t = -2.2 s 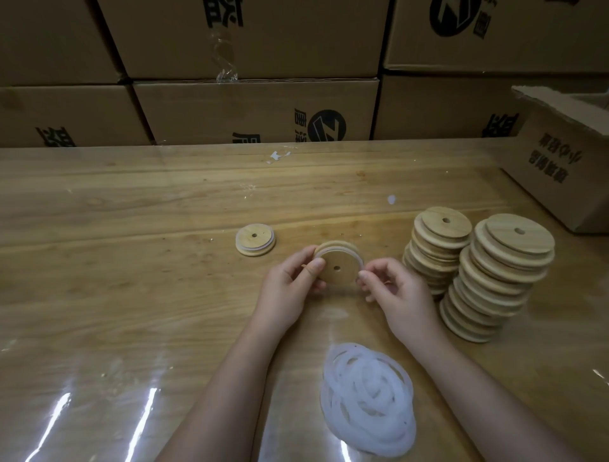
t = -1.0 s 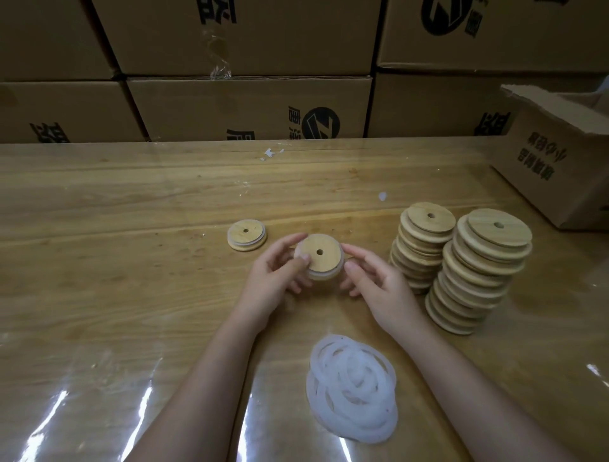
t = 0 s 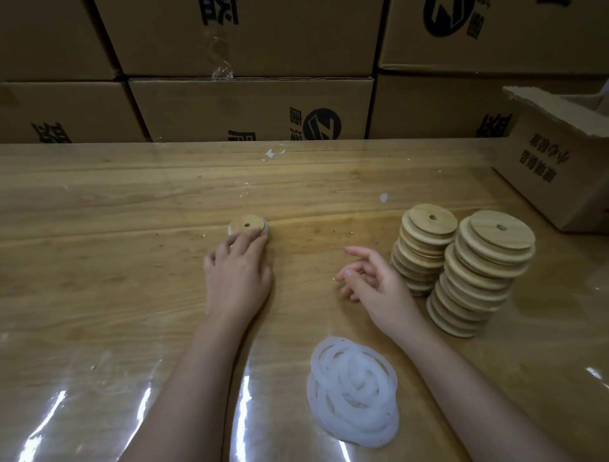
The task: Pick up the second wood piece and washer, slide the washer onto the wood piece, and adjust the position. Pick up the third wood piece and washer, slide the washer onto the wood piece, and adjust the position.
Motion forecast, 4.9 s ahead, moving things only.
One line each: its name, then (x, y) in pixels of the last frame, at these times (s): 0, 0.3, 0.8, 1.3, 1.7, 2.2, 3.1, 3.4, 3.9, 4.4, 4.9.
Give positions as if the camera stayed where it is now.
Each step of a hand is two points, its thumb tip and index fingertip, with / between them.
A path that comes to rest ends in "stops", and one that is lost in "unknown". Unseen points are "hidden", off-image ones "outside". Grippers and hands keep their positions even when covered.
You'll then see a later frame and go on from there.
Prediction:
round wooden lid with hole: (432, 220) (432, 220) (432, 220) (416, 217) (306, 248) (316, 257) (328, 271) stops
white silicone ring washer: hidden hidden hidden hidden hidden (342, 356) (326, 279) stops
left hand: (263, 260)/(265, 231) (260, 261)/(260, 235) (441, 220)/(429, 210) (421, 210)/(402, 231) (308, 247)/(302, 259) (311, 264)/(308, 256) (324, 261)/(329, 252) (317, 261)/(318, 260) (311, 259)/(315, 261) (316, 262)/(313, 264) (311, 261)/(311, 265)
right hand: (343, 271)/(341, 249) (345, 271)/(342, 250) (364, 267)/(355, 273) (353, 279)/(357, 293) (314, 338)/(318, 329) (334, 331)/(334, 330) (342, 268)/(345, 269) stops

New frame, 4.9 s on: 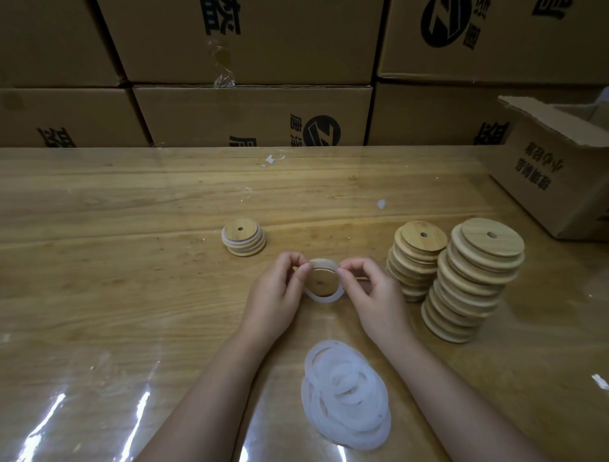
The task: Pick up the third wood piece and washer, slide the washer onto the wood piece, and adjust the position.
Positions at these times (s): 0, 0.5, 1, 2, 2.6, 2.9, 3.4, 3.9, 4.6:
left hand: (307, 266)/(308, 270) (302, 261)/(305, 267) (305, 264)/(305, 270) (304, 264)/(305, 270) (309, 266)/(312, 255) (301, 261)/(306, 253) (325, 278)/(325, 263) (323, 274)/(323, 258) (312, 269)/(312, 253)
right hand: (338, 271)/(339, 270) (337, 273)/(336, 274) (339, 274)/(337, 278) (339, 274)/(338, 276) (338, 276)/(337, 279) (334, 281)/(335, 284) (342, 276)/(339, 271) (345, 271)/(343, 272) (344, 278)/(343, 276)

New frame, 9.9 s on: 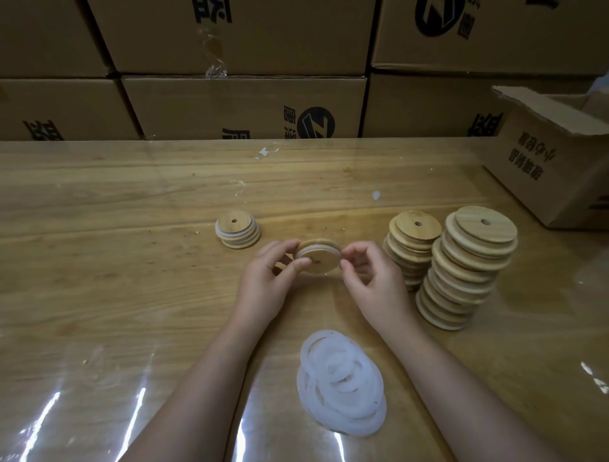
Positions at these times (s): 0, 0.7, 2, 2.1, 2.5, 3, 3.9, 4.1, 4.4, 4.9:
left hand: (308, 259)/(306, 242) (319, 269)/(323, 250) (311, 258)/(310, 236) (312, 260)/(312, 240) (313, 270)/(319, 249) (316, 267)/(321, 247) (308, 260)/(305, 242) (308, 259)/(307, 239) (308, 263)/(311, 244) (315, 259)/(313, 243)
right hand: (342, 262)/(342, 256) (330, 269)/(323, 263) (340, 260)/(342, 259) (341, 261)/(343, 257) (338, 263)/(338, 258) (332, 265)/(335, 261) (342, 255)/(342, 253) (343, 259)/(341, 256) (341, 259)/(339, 257) (339, 256)/(338, 256)

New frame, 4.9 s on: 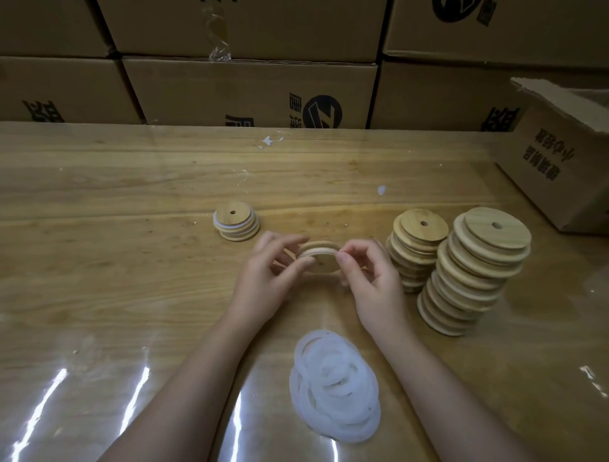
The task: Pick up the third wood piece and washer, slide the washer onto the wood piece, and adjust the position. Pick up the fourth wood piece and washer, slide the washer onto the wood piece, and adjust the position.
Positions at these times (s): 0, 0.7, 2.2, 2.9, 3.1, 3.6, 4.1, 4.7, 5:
round wooden lid with hole: (320, 257) (316, 247) (229, 209) (232, 203) stops
white silicone ring washer: (320, 256) (316, 248) (230, 212) (233, 206) stops
round wooden lid with hole: (422, 226) (422, 226) (422, 226) (422, 226) (422, 226) (422, 226) (401, 223) (288, 244) (294, 244)
white silicone ring washer: hidden hidden hidden hidden hidden hidden hidden (322, 362) (319, 338)
left hand: (313, 256)/(312, 239) (295, 245)/(300, 238) (239, 248)/(235, 218) (244, 242)/(241, 217) (291, 248)/(298, 233) (399, 208)/(377, 217) (403, 211)/(383, 229) (286, 249)/(282, 246) (289, 255)/(286, 240)
right hand: (339, 254)/(338, 254) (328, 262)/(326, 258) (333, 260)/(324, 260) (332, 262)/(324, 262) (328, 264)/(320, 264) (338, 276)/(335, 289) (335, 276)/(338, 288) (305, 339)/(301, 334) (306, 316)/(306, 318)

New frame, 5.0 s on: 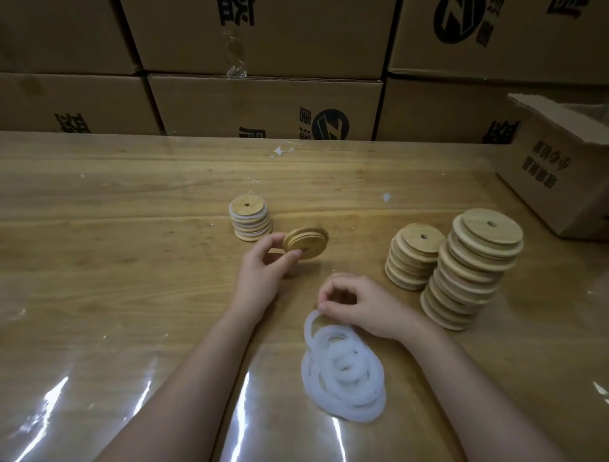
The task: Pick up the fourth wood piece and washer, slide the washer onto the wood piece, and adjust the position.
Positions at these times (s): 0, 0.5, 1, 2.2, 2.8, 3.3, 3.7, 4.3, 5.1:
round wooden lid with hole: (305, 243) (312, 251) (316, 253) (319, 251) (317, 253) (317, 253) (317, 252) (311, 255) (307, 253)
white silicone ring washer: (328, 330) (323, 302) (323, 279) (322, 256) (318, 258) (318, 259) (317, 258) (313, 260) (310, 257)
left hand: (300, 254)/(298, 240) (306, 257)/(304, 241) (310, 258)/(307, 245) (308, 252)/(306, 251) (300, 246)/(300, 248) (297, 248)/(299, 248) (296, 246)/(299, 247) (307, 250)/(310, 236) (297, 246)/(300, 233)
right hand: (316, 309)/(316, 310) (323, 279)/(316, 271) (337, 264)/(333, 262) (337, 245)/(336, 242) (335, 243)/(334, 242) (335, 245)/(335, 245) (334, 246)/(334, 247) (329, 250)/(327, 247) (327, 252)/(327, 251)

